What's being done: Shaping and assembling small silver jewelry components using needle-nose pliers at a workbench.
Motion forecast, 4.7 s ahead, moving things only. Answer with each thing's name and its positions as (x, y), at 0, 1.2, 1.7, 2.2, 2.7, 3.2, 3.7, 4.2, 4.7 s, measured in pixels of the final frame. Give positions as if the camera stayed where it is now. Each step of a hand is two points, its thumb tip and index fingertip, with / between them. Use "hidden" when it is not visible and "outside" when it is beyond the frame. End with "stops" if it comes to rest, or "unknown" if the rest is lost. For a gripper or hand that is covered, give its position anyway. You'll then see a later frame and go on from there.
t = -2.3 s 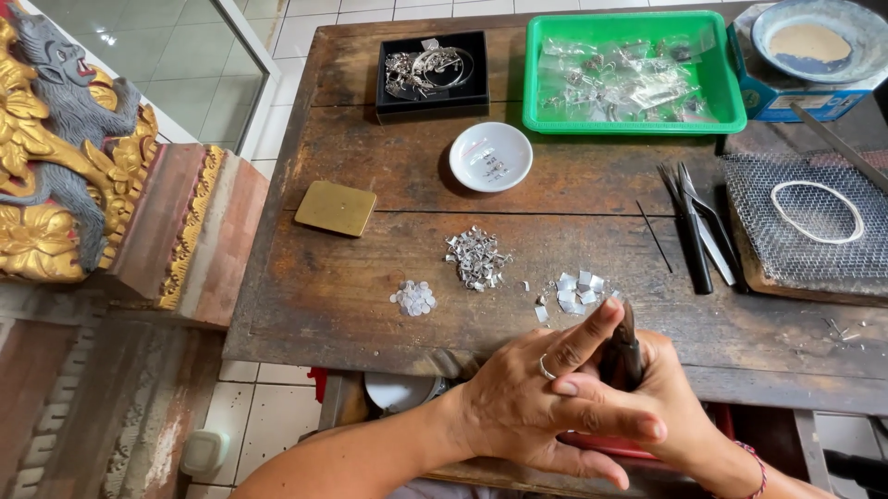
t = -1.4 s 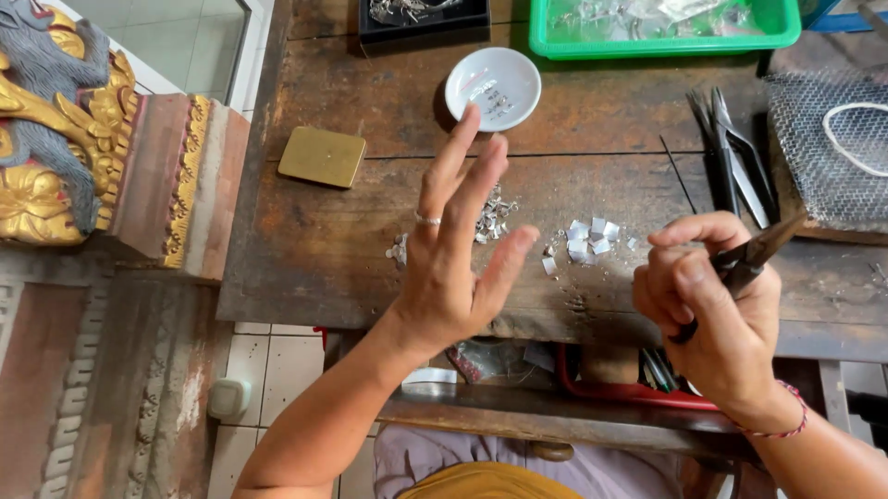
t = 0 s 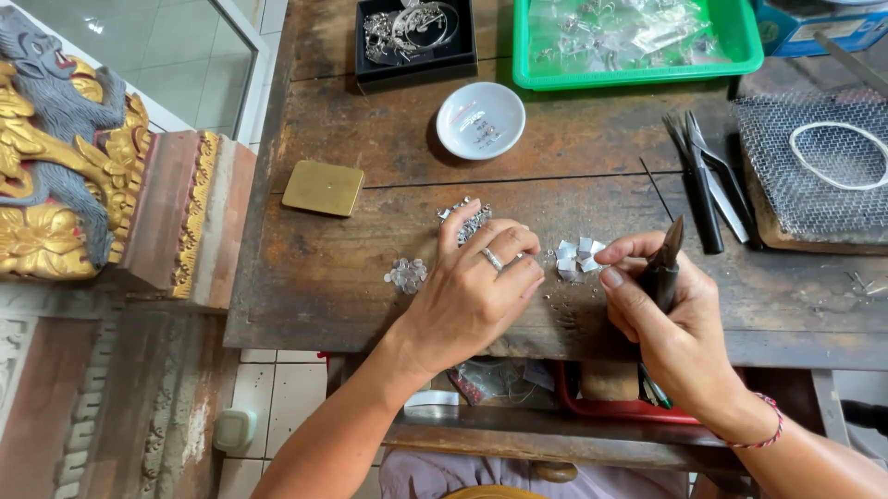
black-handled cutting pliers: (662, 277) (659, 276) (639, 315) (631, 320) (622, 312) (580, 317) (568, 344) (568, 345) (569, 353)
small silver sheet piece: hidden hidden (559, 294) (555, 297) (552, 300) (508, 259) (514, 285) (523, 294) (519, 307)
left hand: (535, 273)/(525, 283) (522, 258)/(527, 255) (546, 304)/(552, 272) (540, 297)/(539, 298) (536, 306)/(537, 302) (503, 266)/(504, 278) (506, 291)/(498, 312) (517, 299)/(505, 319) (519, 308)/(497, 327)
right hand: (609, 274)/(602, 263) (598, 277)/(596, 263) (584, 296)/(588, 302) (580, 298)/(589, 301) (584, 297)/(583, 306) (551, 350)/(550, 327) (535, 373)/(521, 351) (534, 369)/(517, 347) (538, 373)/(527, 362)

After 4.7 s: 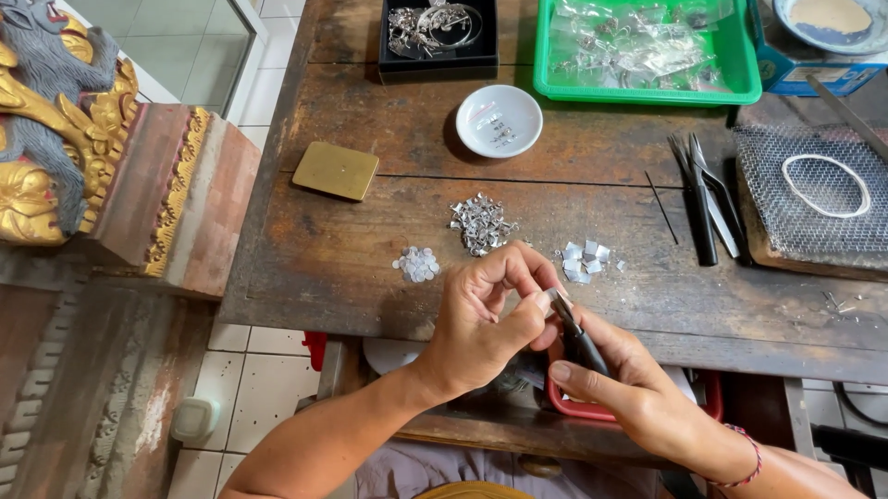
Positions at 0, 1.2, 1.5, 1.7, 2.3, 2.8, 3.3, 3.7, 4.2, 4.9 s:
left hand: (550, 296)/(527, 313) (546, 296)/(531, 305) (541, 298)/(526, 306) (544, 297)/(528, 305) (544, 293)/(531, 301) (549, 298)/(533, 308) (550, 299)/(532, 308) (544, 302)/(528, 309) (541, 306)/(522, 311) (532, 311)/(522, 312)
right hand: (553, 364)/(540, 354) (560, 374)/(553, 360) (556, 374)/(543, 357) (555, 372)/(547, 358) (562, 377)/(563, 370) (555, 366)/(545, 353) (563, 379)/(557, 365) (557, 376)/(559, 371) (553, 377)/(551, 376) (558, 394)/(568, 387)

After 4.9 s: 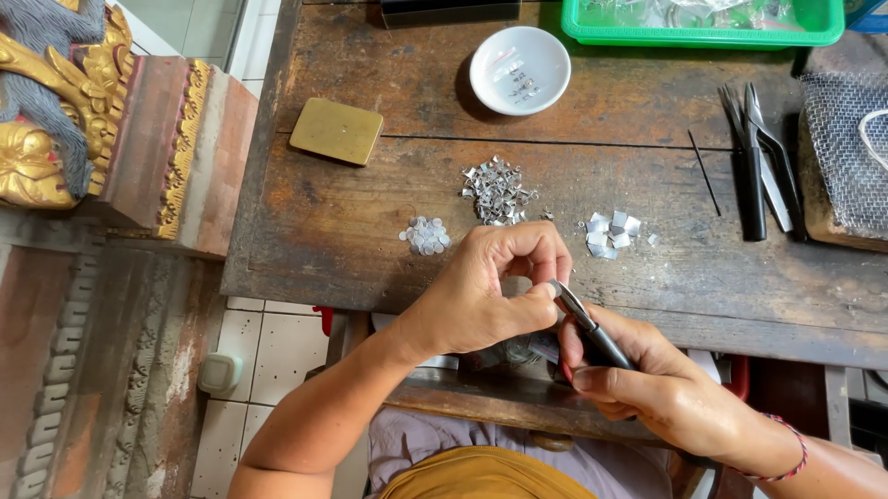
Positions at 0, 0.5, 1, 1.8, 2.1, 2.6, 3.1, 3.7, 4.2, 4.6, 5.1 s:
black-handled cutting pliers: (601, 344) (604, 325) (597, 331) (599, 334) (601, 337) (605, 323) (602, 327) (604, 329) (605, 330) (609, 333) (611, 337)
small silver sheet piece: (554, 288) (563, 268) (556, 279) (558, 282) (555, 286) (568, 273) stops
left hand: (548, 293)/(536, 296) (564, 277)/(550, 283) (556, 289)/(538, 297) (557, 291)/(537, 294) (555, 297)/(533, 294) (568, 277)/(552, 283) (563, 282)/(544, 291) (562, 280)/(549, 286) stops
right hand: (572, 380)/(583, 372) (568, 350)/(575, 346) (566, 358)/(561, 350) (569, 363)/(572, 356) (575, 374)/(576, 362) (573, 350)/(568, 340) (573, 355)/(562, 339) (573, 360)/(569, 345) (574, 361)/(572, 350) (577, 365)/(576, 355) (579, 370)/(579, 358)

